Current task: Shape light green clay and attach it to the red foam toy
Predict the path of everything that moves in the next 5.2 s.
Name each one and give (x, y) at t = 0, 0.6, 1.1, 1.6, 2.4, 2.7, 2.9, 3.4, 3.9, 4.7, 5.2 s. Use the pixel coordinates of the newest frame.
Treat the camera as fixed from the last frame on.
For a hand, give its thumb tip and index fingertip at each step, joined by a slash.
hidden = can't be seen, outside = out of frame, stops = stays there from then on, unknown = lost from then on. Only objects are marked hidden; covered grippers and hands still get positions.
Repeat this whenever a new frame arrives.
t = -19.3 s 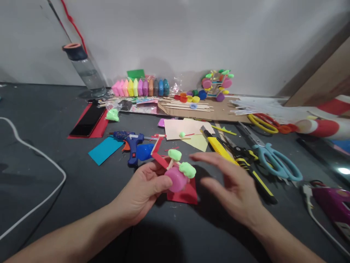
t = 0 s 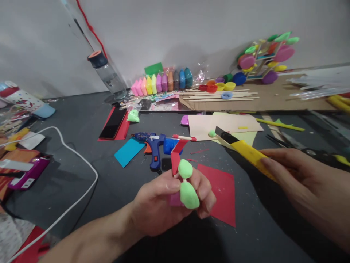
red foam toy with bottle-cap wheels and light green clay: (180, 178) (189, 183) (192, 182) (191, 188) (196, 190) (195, 189) (196, 190) (196, 190) (197, 191) (206, 196) (208, 196)
yellow utility knife: (250, 155) (259, 148) (271, 155) stops
left hand: (183, 182)/(192, 193) (199, 197)/(209, 188) (218, 216)/(212, 188) (222, 231)/(212, 197) (222, 226)/(216, 199) (224, 224)/(219, 202) (223, 227)/(218, 201) (225, 225)/(218, 203) (223, 224)/(223, 202) (234, 227)/(249, 204) (247, 231)/(273, 230)
right hand: (266, 164)/(257, 156) (270, 156)/(268, 153) (240, 247)/(218, 196) (234, 261)/(218, 195) (232, 228)/(208, 204) (231, 233)/(210, 206) (232, 228)/(210, 206) (230, 228)/(210, 209) (236, 234)/(219, 205) (233, 221)/(231, 204) (236, 215)/(233, 208)

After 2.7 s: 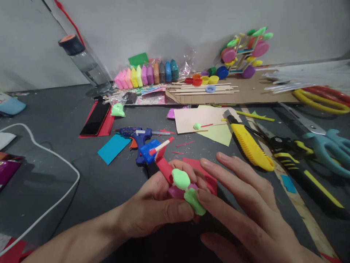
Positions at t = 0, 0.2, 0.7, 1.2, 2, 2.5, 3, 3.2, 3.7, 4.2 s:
red foam toy with bottle-cap wheels and light green clay: (174, 179) (175, 179) (176, 180) (177, 180) (186, 185) (188, 184) (186, 186) (186, 187) (194, 176) (193, 168)
left hand: (198, 209)/(196, 189) (198, 212)/(196, 188) (200, 209)/(196, 190) (198, 209)/(200, 188) (208, 210)/(222, 188) (220, 213)/(240, 209) (204, 221)/(210, 191) (204, 221)/(218, 189) (203, 198)/(222, 175) (194, 188)/(194, 170)
right hand: (209, 216)/(189, 194) (209, 211)/(189, 193) (208, 211)/(190, 197) (212, 216)/(197, 192) (209, 205)/(208, 190) (213, 199)/(210, 193) (201, 212)/(199, 191) (197, 208)/(193, 188) (195, 195)/(197, 181) (197, 177)/(197, 170)

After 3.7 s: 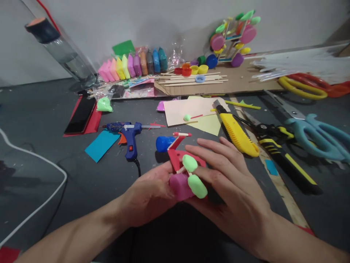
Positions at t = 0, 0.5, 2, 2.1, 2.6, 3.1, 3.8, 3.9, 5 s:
red foam toy with bottle-cap wheels and light green clay: (181, 167) (183, 159) (180, 158) stops
left hand: (189, 187)/(208, 163) (183, 179)/(183, 160) (176, 178)/(181, 171) (176, 179)/(182, 173) (175, 179)/(181, 174) (177, 178)/(181, 175) (176, 175)/(177, 175) (177, 175)/(177, 175) (178, 178)/(185, 174)
right hand: (184, 185)/(184, 171) (187, 167)/(187, 160) (189, 172)/(185, 172) (189, 173)/(187, 176) (189, 175)/(184, 176) unknown

